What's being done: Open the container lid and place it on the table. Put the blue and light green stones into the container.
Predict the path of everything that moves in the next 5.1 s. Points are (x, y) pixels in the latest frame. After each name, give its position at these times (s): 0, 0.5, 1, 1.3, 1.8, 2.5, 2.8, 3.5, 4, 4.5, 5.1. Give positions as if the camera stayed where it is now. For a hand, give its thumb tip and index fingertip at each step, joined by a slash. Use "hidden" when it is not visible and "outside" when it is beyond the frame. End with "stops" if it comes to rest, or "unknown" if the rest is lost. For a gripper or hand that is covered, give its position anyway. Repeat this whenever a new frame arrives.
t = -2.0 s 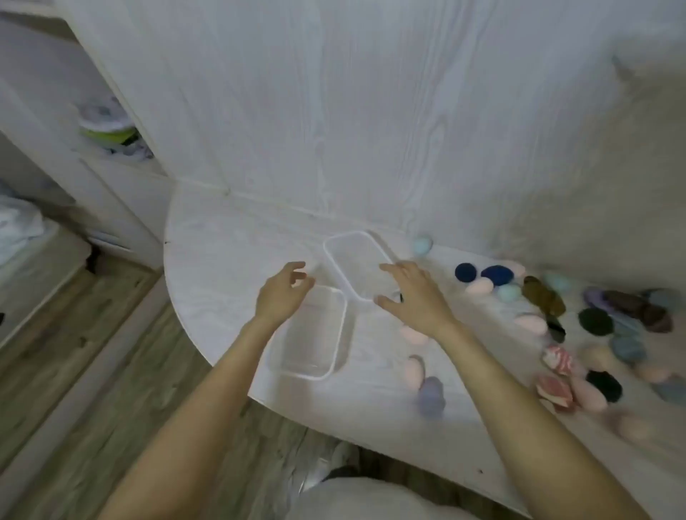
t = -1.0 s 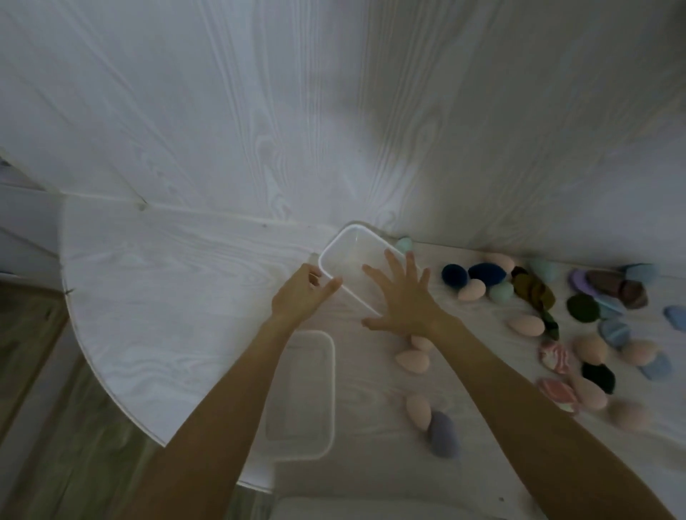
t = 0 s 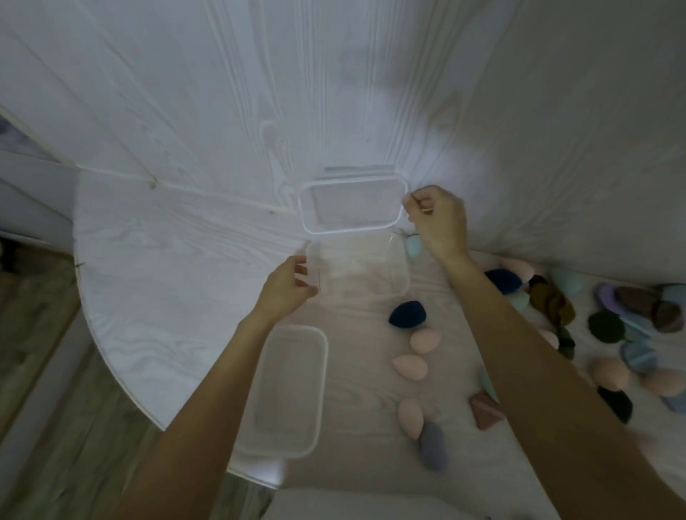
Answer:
light green egg-shaped sponge: (414, 246) (414, 246) (414, 246) (414, 246) (383, 257) (336, 275) (334, 277) (329, 280) (325, 283) (334, 288) (334, 288)
light green egg-shaped sponge: (519, 300) (519, 300) (519, 300) (519, 300) (516, 306) (386, 267) (383, 270) (342, 282) (342, 282) (347, 282) (347, 282)
light green egg-shaped sponge: (488, 383) (488, 383) (488, 383) (488, 383) (488, 383) (488, 383) (488, 383) (488, 383) (488, 383) (488, 383) (497, 370)
left hand: (317, 287)/(307, 258) (339, 264)/(338, 244) (384, 343)/(403, 328) (424, 280)/(441, 269) (447, 265)/(459, 244) (320, 273)/(335, 273) (333, 287)/(328, 284) (316, 306)/(320, 284) (319, 293)/(324, 276) (490, 381)/(493, 374) (502, 377)/(504, 356)
right hand: (406, 196)/(408, 202) (461, 285)/(456, 267) (488, 330)/(484, 311) (514, 316)/(519, 300) (508, 309)/(512, 294) (382, 278)/(383, 259) (386, 277)/(382, 263) (338, 271)/(350, 272) (349, 278)/(350, 273) (514, 395)/(505, 385) (604, 352)/(598, 334)

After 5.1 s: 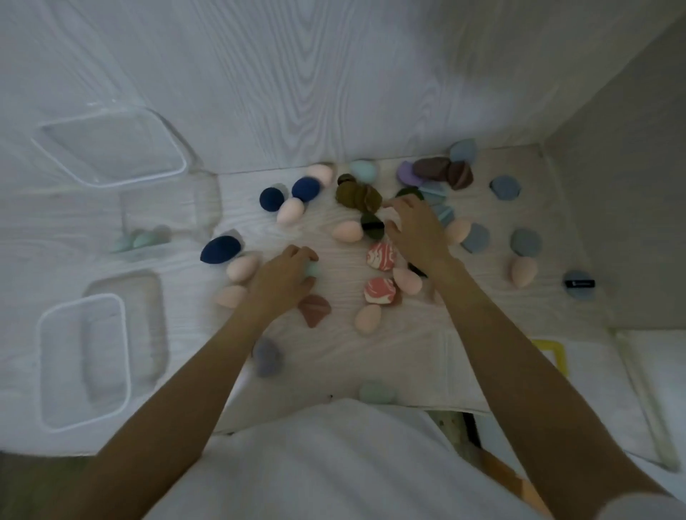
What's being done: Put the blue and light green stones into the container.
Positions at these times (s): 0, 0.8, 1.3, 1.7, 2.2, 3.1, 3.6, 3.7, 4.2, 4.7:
light green egg-shaped sponge: (311, 270) (174, 264) (140, 225) (125, 226) (106, 236) hidden hidden hidden (54, 226) (54, 226)
light green egg-shaped sponge: (364, 170) (282, 245) (155, 198) (111, 188) (102, 220) (30, 207) stops
navy blue egg-shaped sponge: (271, 198) (271, 198) (271, 198) (271, 198) (271, 198) (245, 184) (152, 218) (153, 219) (135, 212) (135, 212)
navy blue egg-shaped sponge: (221, 250) (221, 250) (221, 250) (221, 250) (221, 250) (221, 250) (221, 250) (221, 250) (221, 250) (233, 241)
left hand: (315, 274)/(315, 256) (199, 265)/(194, 245) (167, 239)/(166, 223) (151, 240)/(162, 225) (162, 266)/(159, 240) (170, 257)/(183, 230) (173, 261)/(173, 240) (175, 258)/(171, 240) (152, 273)/(143, 241) (162, 270)/(159, 250)
right hand: (390, 220)/(386, 207) (287, 256)/(273, 225) (199, 212)/(183, 192) (173, 207)/(164, 194) (187, 245)/(184, 234) (252, 192)/(255, 166) (185, 217)/(173, 208) (204, 227)/(188, 222) (204, 214)/(194, 189) (226, 247)/(228, 220)

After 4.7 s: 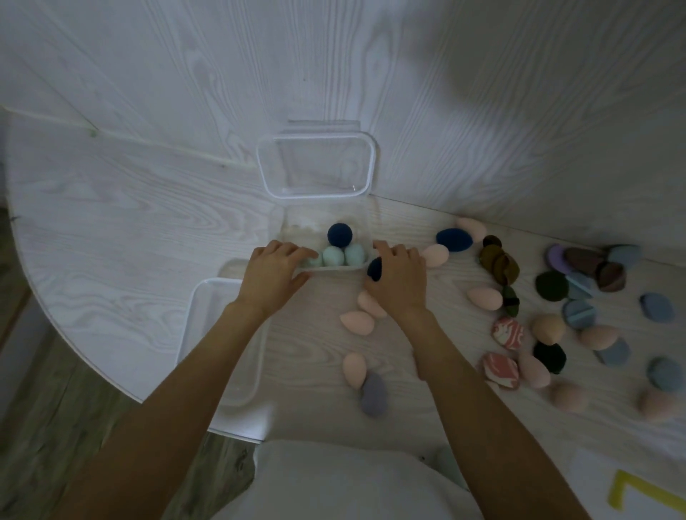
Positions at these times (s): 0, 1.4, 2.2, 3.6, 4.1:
navy blue egg-shaped sponge: (375, 269) (323, 235) (329, 236) hidden (326, 233)
blue teardrop sponge: (453, 239) (453, 239) (435, 225) (308, 239) (309, 228)
left hand: (306, 275)/(310, 255) (311, 278)/(315, 253) (315, 283)/(324, 257) (301, 278)/(296, 262) (302, 285)/(300, 261)
right hand: (369, 274)/(377, 247) (321, 242)/(328, 231) (439, 230)/(445, 217) (324, 242)/(322, 237) (320, 240)/(318, 221)

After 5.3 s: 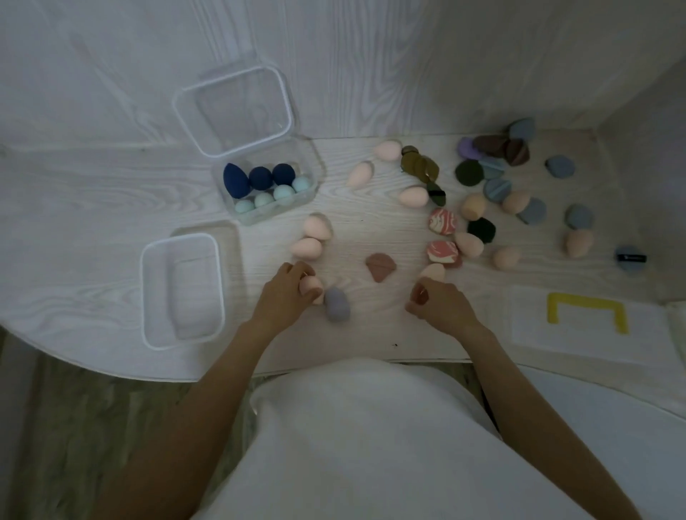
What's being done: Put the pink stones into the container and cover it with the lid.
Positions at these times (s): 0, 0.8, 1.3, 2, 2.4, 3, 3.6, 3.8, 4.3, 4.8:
pink egg-shaped sponge: (311, 287) (255, 133) (231, 133) (227, 126) (223, 121) stops
pink egg-shaped sponge: (307, 249) (307, 249) (307, 249) (307, 249) (307, 249) (306, 246) (227, 181) (220, 157) (214, 157) (236, 169)
pink egg-shaped sponge: (360, 175) (360, 175) (360, 175) (360, 175) (360, 175) (344, 196) (301, 168) (320, 181) (326, 209) (326, 209)
left hand: (319, 289)/(310, 275) (256, 194)/(245, 172) (266, 192)/(251, 189) (272, 224)/(258, 191) (259, 221)/(250, 176) (305, 258)/(299, 236) (239, 199)/(227, 178) (222, 176)/(224, 154) (221, 174)/(219, 163) (237, 191)/(236, 187)
right hand: (406, 305)/(414, 302) (283, 158)/(272, 139) (270, 166)/(267, 160) (279, 197)/(260, 170) (282, 161)/(273, 154) (338, 202)/(342, 187) (296, 173)/(293, 154) (319, 187)/(312, 170) (245, 203)/(240, 191) (246, 212)/(251, 216)

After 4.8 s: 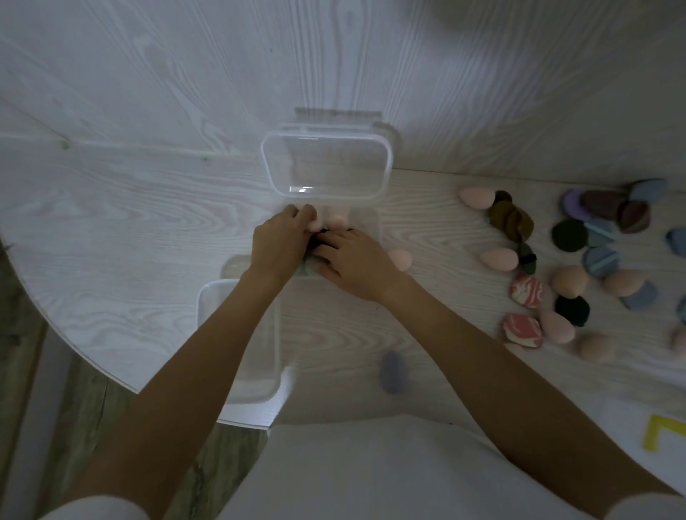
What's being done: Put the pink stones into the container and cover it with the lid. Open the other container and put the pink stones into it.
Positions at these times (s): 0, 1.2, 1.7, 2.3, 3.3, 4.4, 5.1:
clear plastic container with hinged lid: (330, 233) (326, 244) (325, 220) (352, 190) stops
clear plastic container with hinged lid: (239, 340) (239, 340) (239, 340) (239, 340) (323, 326) (281, 334) (353, 331)
pink egg-shaped sponge: (314, 223) (315, 241) stops
left hand: (305, 229)/(304, 224) (250, 169)/(264, 168) (287, 252)/(264, 224) (260, 268)/(229, 238) (294, 314)/(278, 308) (287, 339)/(235, 311) (378, 311)/(382, 285)
right hand: (314, 262)/(315, 258) (393, 171)/(381, 158) (338, 255)/(334, 217) (382, 278)/(379, 246) (333, 331)/(345, 268) (347, 231)/(340, 238) (436, 252)/(431, 224)

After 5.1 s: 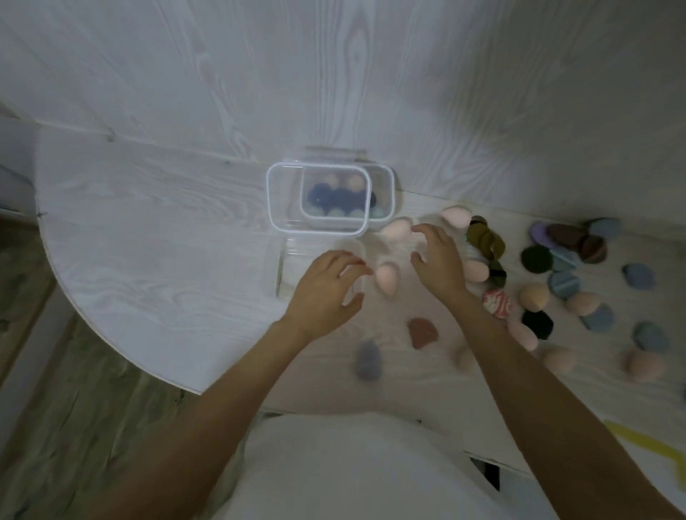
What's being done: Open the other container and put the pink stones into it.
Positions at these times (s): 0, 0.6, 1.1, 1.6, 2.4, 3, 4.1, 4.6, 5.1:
pink egg-shaped sponge: (387, 279) (403, 286) (298, 279) (292, 292) (329, 290) hidden hidden hidden hidden
pink egg-shaped sponge: (396, 228) (456, 272) (401, 282) (360, 287) (347, 281) (355, 287) hidden hidden hidden
pink egg-shaped sponge: (476, 270) (476, 270) (476, 270) (476, 270) (476, 270) hidden (378, 292) (381, 287) (381, 287)
pink egg-shaped sponge: (457, 217) (457, 217) (457, 217) (457, 217) (457, 217) (457, 217) (457, 217) (454, 215) (435, 262)
left hand: (359, 293)/(365, 271) (399, 285)/(409, 272) (296, 287)/(295, 271) (287, 293)/(298, 288) (312, 310)/(323, 293) (325, 307)/(347, 280) (360, 310)/(368, 282) stops
right hand: (416, 255)/(413, 230) (432, 292)/(433, 270) (381, 286)/(388, 265) (360, 293)/(351, 275) (349, 278)/(356, 273) (459, 275)/(454, 254) (375, 281)/(392, 279) (453, 220)/(459, 198) (436, 268)/(447, 255)

